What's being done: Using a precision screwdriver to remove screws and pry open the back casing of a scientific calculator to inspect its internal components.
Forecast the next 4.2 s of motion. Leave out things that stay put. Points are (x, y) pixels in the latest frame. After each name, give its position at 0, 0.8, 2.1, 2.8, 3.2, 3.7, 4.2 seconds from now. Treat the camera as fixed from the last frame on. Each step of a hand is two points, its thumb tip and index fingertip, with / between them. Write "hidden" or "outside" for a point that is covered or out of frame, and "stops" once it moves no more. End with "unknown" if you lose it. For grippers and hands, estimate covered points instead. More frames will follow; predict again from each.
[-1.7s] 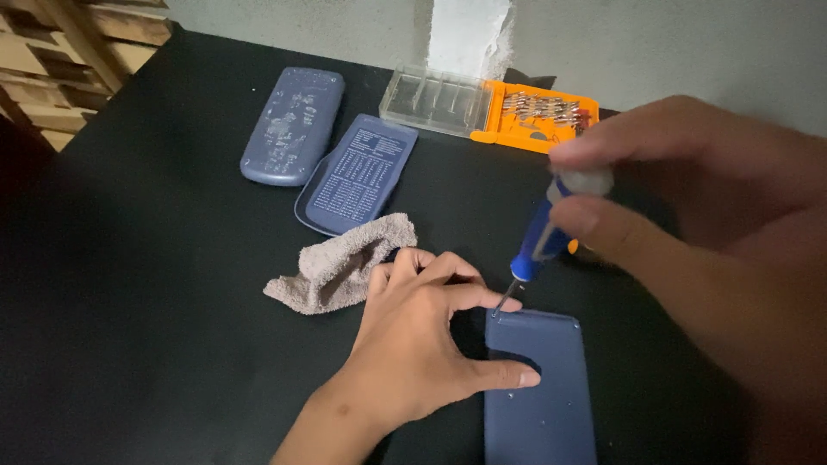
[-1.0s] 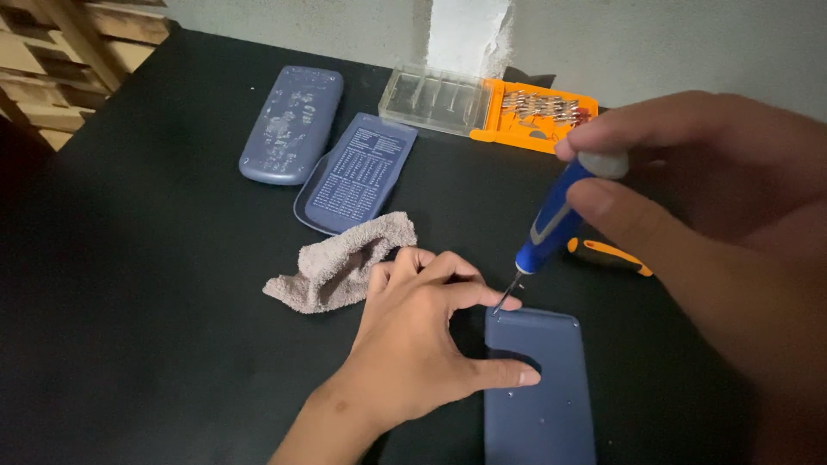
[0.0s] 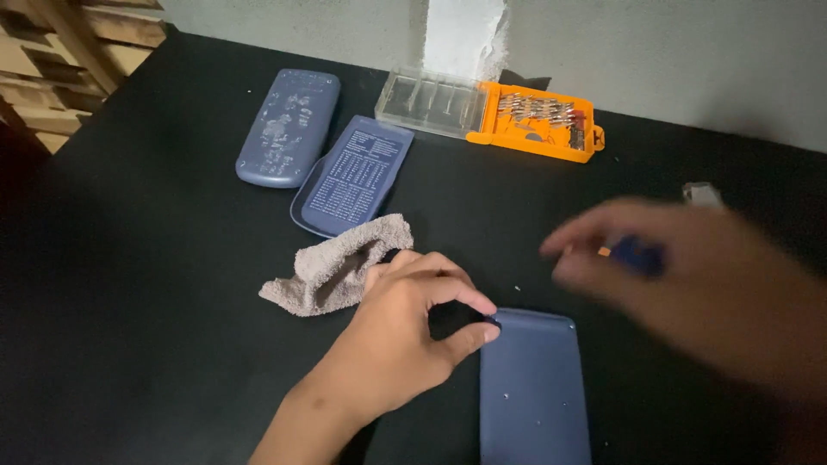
blue and grey screwdriver: (636, 254) (555, 287) (596, 288) (581, 274) (567, 269) (564, 269) (557, 260)
left hand: (492, 336)/(498, 318) (451, 315)/(476, 332) (472, 284)/(488, 291) (485, 262)/(494, 263) (486, 265)/(498, 256) stops
right hand: (577, 270)/(552, 265) (528, 332)/(522, 319) (550, 329)/(543, 316) (529, 304)/(540, 305) (517, 303)/(518, 290) (514, 297)/(519, 297) (511, 266)/(517, 273)

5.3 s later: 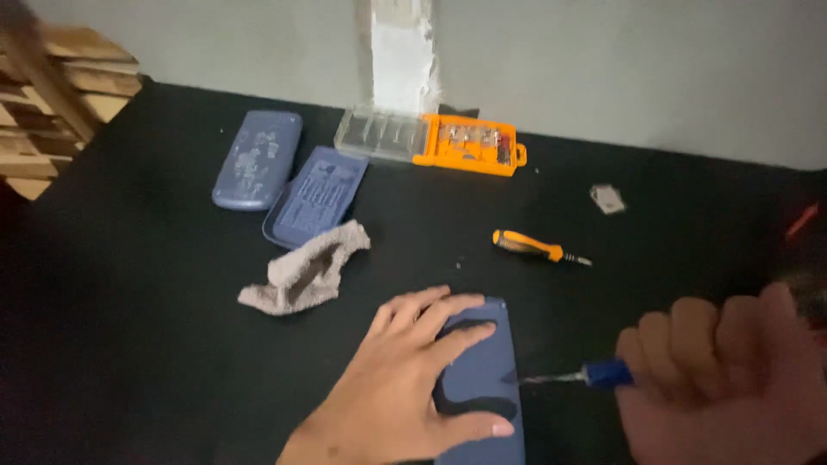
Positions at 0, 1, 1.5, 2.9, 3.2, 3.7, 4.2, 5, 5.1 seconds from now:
blue and grey screwdriver: (612, 373) (602, 371) (593, 324) (551, 314) (550, 310) (555, 305) (549, 309) (545, 307) (546, 315)
left hand: (503, 414)/(497, 328) (498, 423)/(492, 334) (498, 426)/(492, 335) stops
right hand: (766, 274)/(727, 374) (771, 322)/(715, 398) (633, 268)/(600, 283) (567, 291)/(557, 268) (580, 301)/(541, 249) (593, 292)/(551, 242) (569, 296)/(541, 243) (576, 301)/(551, 254) (565, 303)/(549, 261)

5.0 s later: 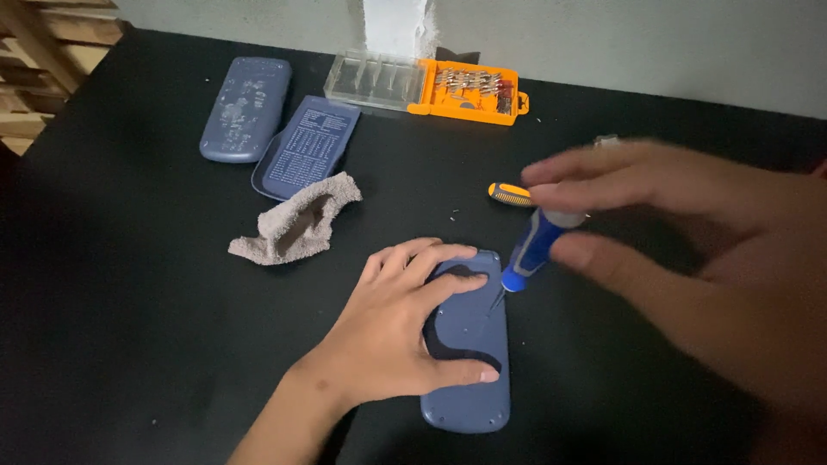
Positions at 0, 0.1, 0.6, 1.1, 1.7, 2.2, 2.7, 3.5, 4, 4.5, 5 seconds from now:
blue and grey screwdriver: (531, 252) (532, 260) (540, 257) (533, 245) (533, 257) (534, 246) (538, 250) (524, 243) (529, 238) (539, 238) (556, 230)
right hand: (564, 246)/(540, 196) (553, 248)/(538, 204) (561, 251)/(556, 200) (567, 225)/(543, 171) (549, 254)/(537, 200) (560, 243)/(536, 175) (547, 246)/(535, 187) (552, 231)/(509, 186) (545, 248)/(527, 176) (556, 228)/(537, 173) (587, 210)/(556, 158)

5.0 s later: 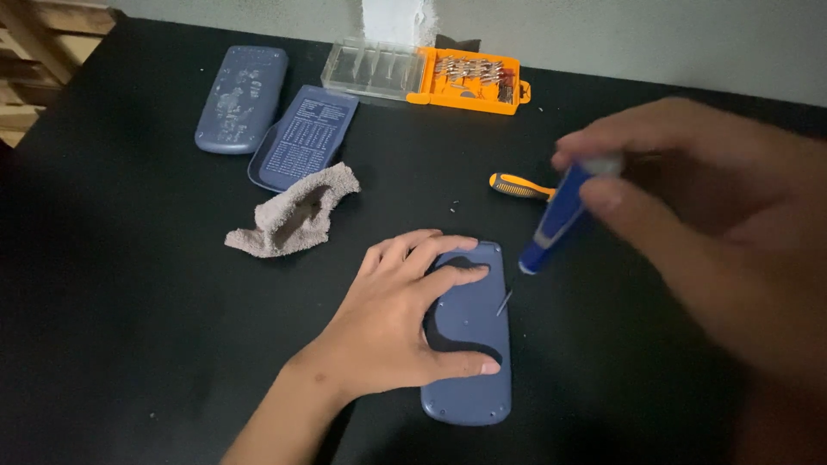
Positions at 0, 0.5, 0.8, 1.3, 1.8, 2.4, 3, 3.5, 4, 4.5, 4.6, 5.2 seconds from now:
blue and grey screwdriver: (557, 218) (564, 277) (519, 287) hidden hidden (530, 288) (505, 296) (506, 294) (538, 286) (521, 285) (520, 285) (510, 230)
tiny silver screw: hidden hidden hidden hidden hidden hidden hidden (489, 308) (489, 309) (491, 311) (491, 311) (472, 255)
right hand: (588, 198)/(557, 145) (519, 310)/(526, 312) (497, 308)/(502, 315) (493, 310)/(503, 317) (498, 307)/(501, 317) (513, 315)/(510, 309) (498, 309)/(503, 316) (504, 310)/(495, 305) (512, 299)/(510, 309) (496, 301)/(501, 301) (495, 304)/(501, 305) (491, 233)/(492, 238)

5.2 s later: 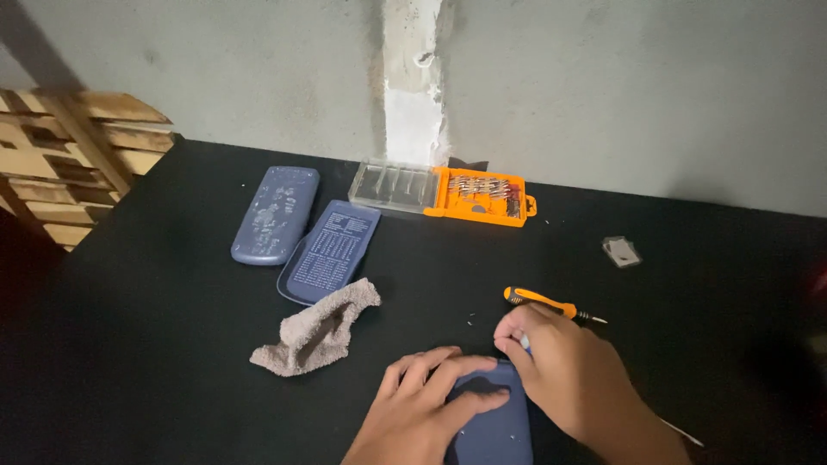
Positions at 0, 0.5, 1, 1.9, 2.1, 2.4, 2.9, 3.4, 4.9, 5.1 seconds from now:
blue and grey screwdriver: (525, 341) (510, 329) (638, 379) outside outside outside outside outside outside outside
tiny silver screw: (489, 368) (475, 323) stops
left hand: outside/(506, 399) outside/(503, 400) (501, 461)/(509, 402) outside/(509, 407) outside/(509, 408) outside/(510, 409) outside/(508, 409) outside/(510, 435) outside/(513, 407) outside/(512, 411)
right hand: (506, 344)/(507, 347) (487, 329)/(488, 329) (624, 260)/(649, 333) (578, 432)/outside (583, 439)/outside (570, 437)/outside outside outside outside outside

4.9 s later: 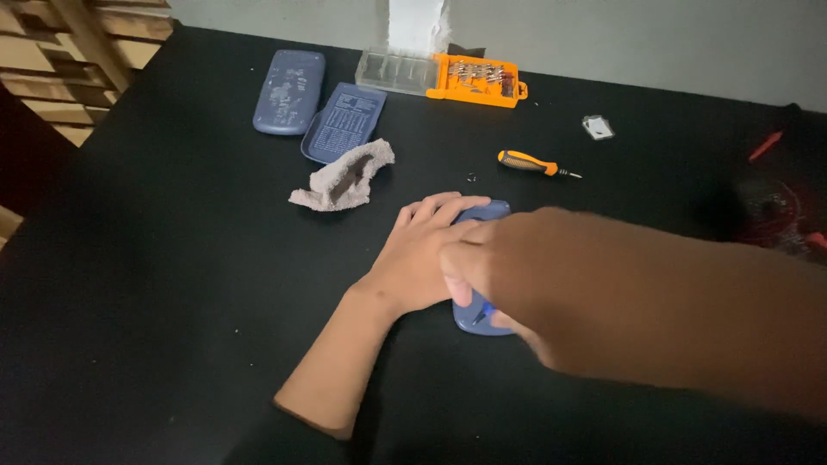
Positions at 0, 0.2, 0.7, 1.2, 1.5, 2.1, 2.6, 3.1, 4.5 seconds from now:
blue and grey screwdriver: (488, 311) (501, 305) (496, 301) (492, 297) (490, 296) (502, 270) (505, 269) (505, 269) (500, 273)
left hand: (493, 281)/(503, 229) (487, 275)/(503, 231) (486, 272)/(496, 234) (487, 270)/(500, 234) (488, 270)/(498, 230) (494, 264)/(491, 257) (496, 272)/(502, 237) stops
right hand: (533, 328)/(495, 315) (490, 327)/(503, 306) (499, 326)/(518, 311) (530, 316)/(521, 300) (505, 306)/(504, 282) (482, 306)/(474, 261) (488, 291)/(508, 279) (497, 286)/(501, 271) (494, 270)/(524, 267)

